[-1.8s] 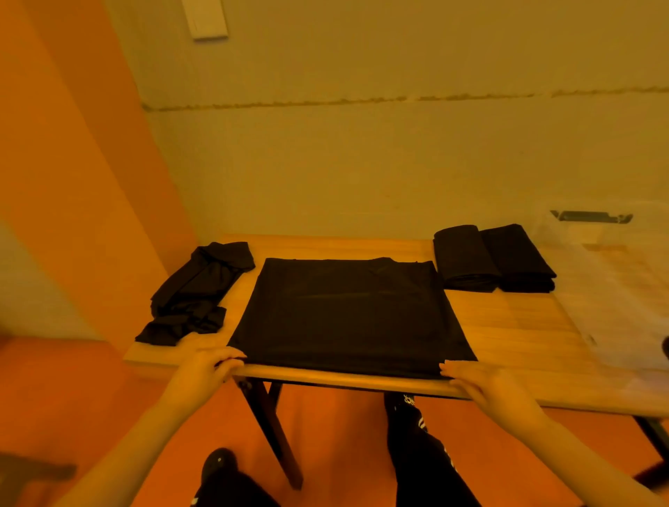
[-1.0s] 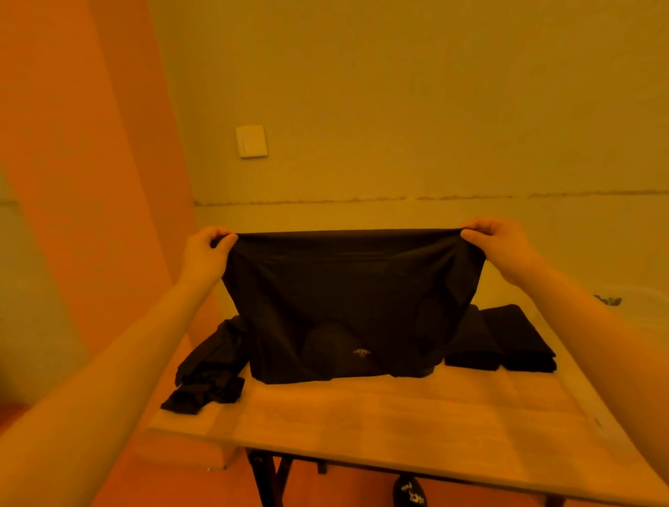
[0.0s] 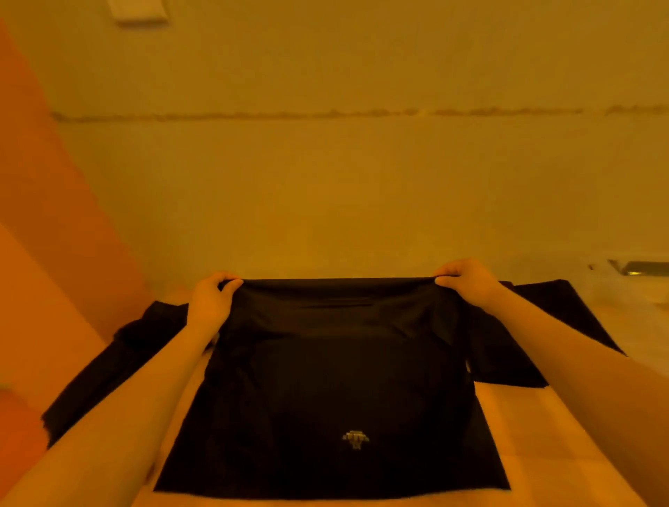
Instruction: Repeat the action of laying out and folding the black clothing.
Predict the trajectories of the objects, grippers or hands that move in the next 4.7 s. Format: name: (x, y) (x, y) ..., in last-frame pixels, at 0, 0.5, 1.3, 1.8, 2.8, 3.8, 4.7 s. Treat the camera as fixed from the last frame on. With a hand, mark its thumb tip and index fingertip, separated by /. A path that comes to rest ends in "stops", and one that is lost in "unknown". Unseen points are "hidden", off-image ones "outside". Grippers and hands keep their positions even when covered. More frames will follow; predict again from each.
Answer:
black sleeveless top with logo: (340, 387) (336, 377) (354, 443) (353, 460) (341, 482) (344, 398) (345, 457)
left hand: (237, 278)/(238, 281) (289, 389)/(270, 343) outside outside outside (303, 385)/(276, 352) (207, 398)/(194, 380)
right hand: (437, 279)/(432, 281) (395, 382)/(397, 339) outside/(424, 486) outside outside (437, 420)/(413, 359) (445, 411)/(452, 375)

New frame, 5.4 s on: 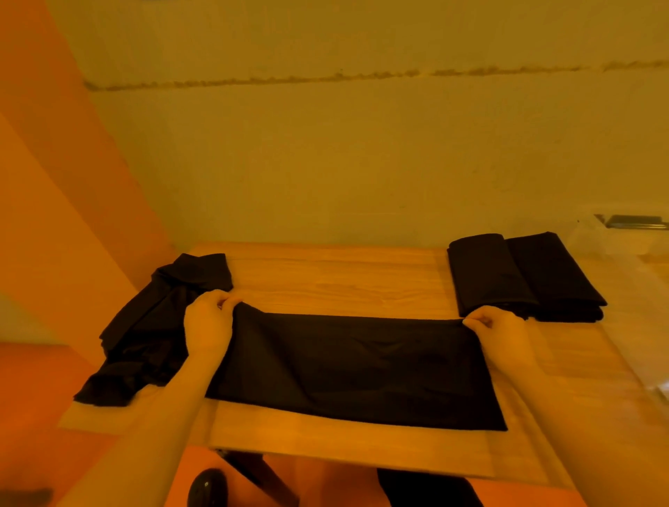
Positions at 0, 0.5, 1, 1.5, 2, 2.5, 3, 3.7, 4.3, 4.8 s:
black sleeveless top with logo: (355, 368) (347, 365) (353, 365) (358, 360) (364, 354) (383, 363) (393, 367) (405, 381) (418, 391) (390, 335)
left hand: (233, 293)/(232, 305) (233, 289)/(234, 296) (238, 301)/(232, 317) (242, 296)/(226, 292) (320, 319)/(295, 294) (375, 357)/(342, 323) (430, 492)/(424, 431) (407, 478)/(427, 465) (364, 385)/(391, 399) (334, 274)/(334, 294)
right hand: (467, 315)/(465, 317) (441, 336)/(448, 321) (470, 322)/(467, 326) (473, 315)/(479, 310) (444, 366)/(430, 320) (474, 410)/(431, 354) (464, 499)/(446, 411) (493, 495)/(471, 463) (469, 371)/(467, 400) (397, 265)/(401, 275)

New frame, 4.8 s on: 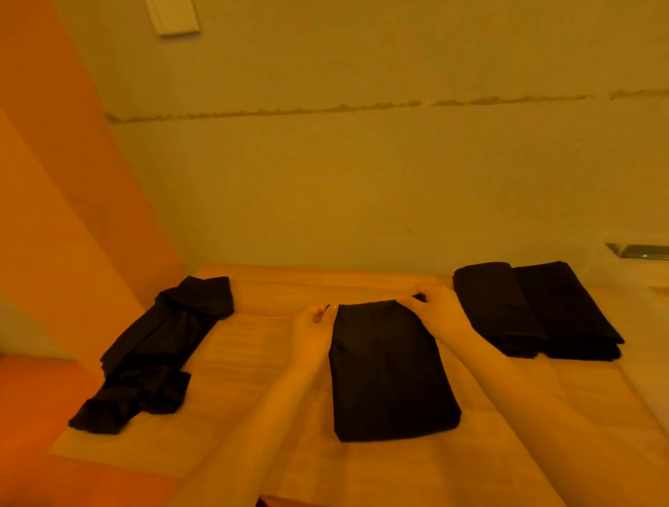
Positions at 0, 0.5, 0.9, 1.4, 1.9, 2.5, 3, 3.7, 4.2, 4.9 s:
black sleeveless top with logo: (389, 368) (384, 374) (383, 364) (382, 358) (378, 350) (382, 357) (392, 392) (387, 385) stops
left hand: (333, 302)/(332, 323) (371, 342)/(365, 317) (373, 341)/(353, 309) (330, 301)/(328, 303) (329, 293)/(329, 300) (371, 366)/(355, 331) (350, 334)/(332, 321) (334, 313)/(336, 318) (368, 344)/(358, 318) (367, 459)/(360, 410)
right hand: (397, 294)/(401, 305) (375, 337)/(369, 311) (377, 330)/(384, 300) (406, 298)/(407, 297) (402, 289)/(403, 299) (386, 342)/(385, 312) (414, 331)/(416, 308) (413, 310)/(413, 314) (394, 337)/(397, 312) (450, 449)/(411, 408)

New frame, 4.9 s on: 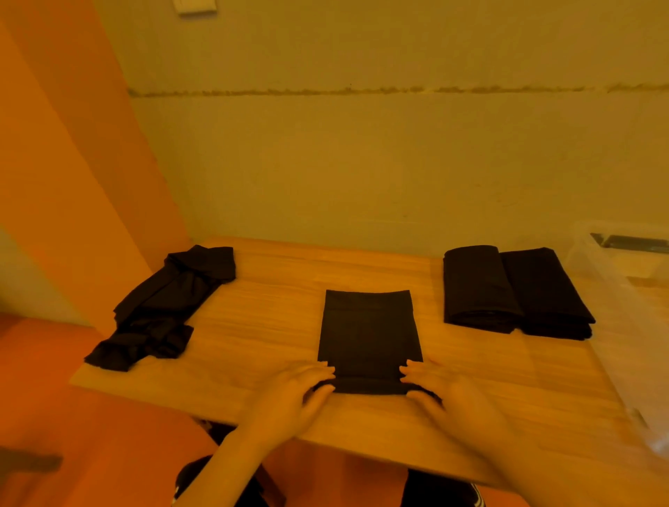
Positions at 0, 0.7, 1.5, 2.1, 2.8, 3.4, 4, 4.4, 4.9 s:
black sleeveless top with logo: (369, 341) (375, 326) (367, 336) (390, 324) (394, 316) (412, 284) (417, 280) stops
left hand: (341, 395)/(342, 365) (346, 301)/(337, 289) (343, 316)/(319, 292) (383, 332)/(365, 313) (389, 319)/(377, 291) (401, 309)/(390, 282) (410, 321)/(412, 293) (404, 329)/(393, 298) (212, 305)/(191, 276)
right hand: (414, 391)/(388, 366) (402, 294)/(405, 292) (386, 333)/(393, 308) (402, 363)/(410, 324) (403, 360)/(415, 323) (403, 327)/(420, 298) (420, 326)/(429, 297) (413, 327)/(420, 296) (310, 335)/(308, 305)

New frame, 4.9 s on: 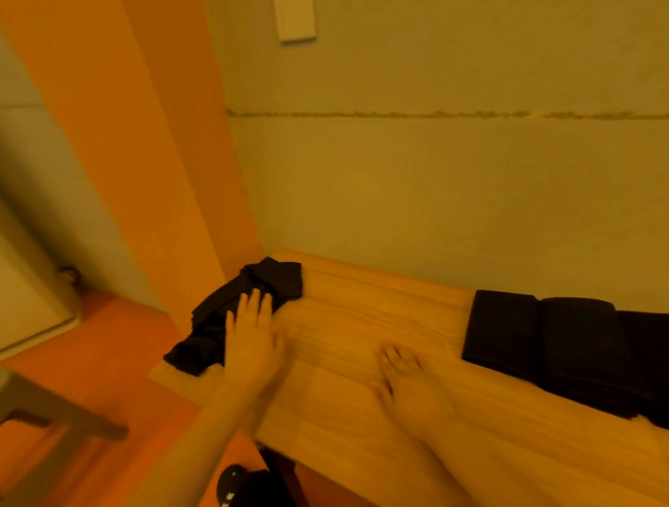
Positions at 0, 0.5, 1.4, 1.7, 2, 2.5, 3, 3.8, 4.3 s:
black V-neck tank top: (251, 289) (256, 295) (406, 302) (415, 248) (417, 257) (453, 260) (431, 245) (430, 202) (520, 79)
left hand: (280, 325)/(264, 293) (268, 277)/(264, 268) (347, 231)/(350, 244) (366, 159)/(360, 187) (356, 80)/(370, 116) (332, 160)/(333, 165) (342, 73)/(324, 98) outside outside
right hand: (382, 381)/(375, 340) (319, 336)/(330, 308) (436, 198)/(435, 225) (486, 128)/(476, 164) (501, 84)/(490, 117) (546, 115)/(551, 124) (577, 98)/(560, 115) outside outside

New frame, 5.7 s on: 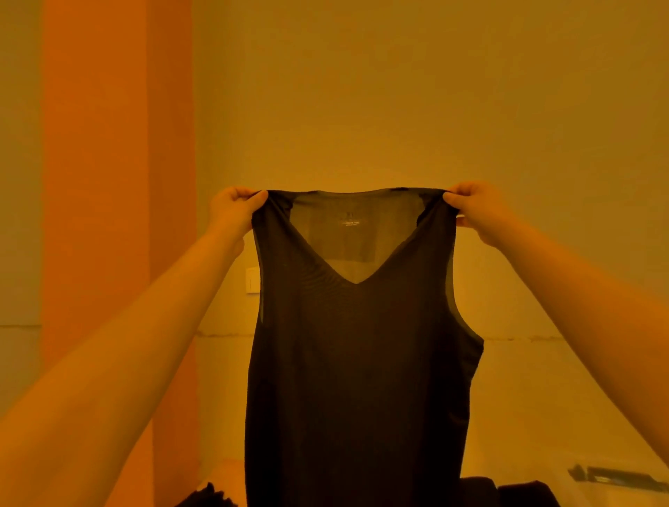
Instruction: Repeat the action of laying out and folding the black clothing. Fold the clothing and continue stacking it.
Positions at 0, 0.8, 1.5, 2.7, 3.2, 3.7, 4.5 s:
black V-neck tank top: (358, 361) (358, 376) outside outside outside outside outside
left hand: (265, 192)/(259, 193) (257, 220)/(255, 217) (293, 417)/(292, 413) outside outside outside outside
right hand: (443, 194)/(441, 200) (441, 223)/(438, 226) (392, 416)/(393, 420) outside outside outside outside

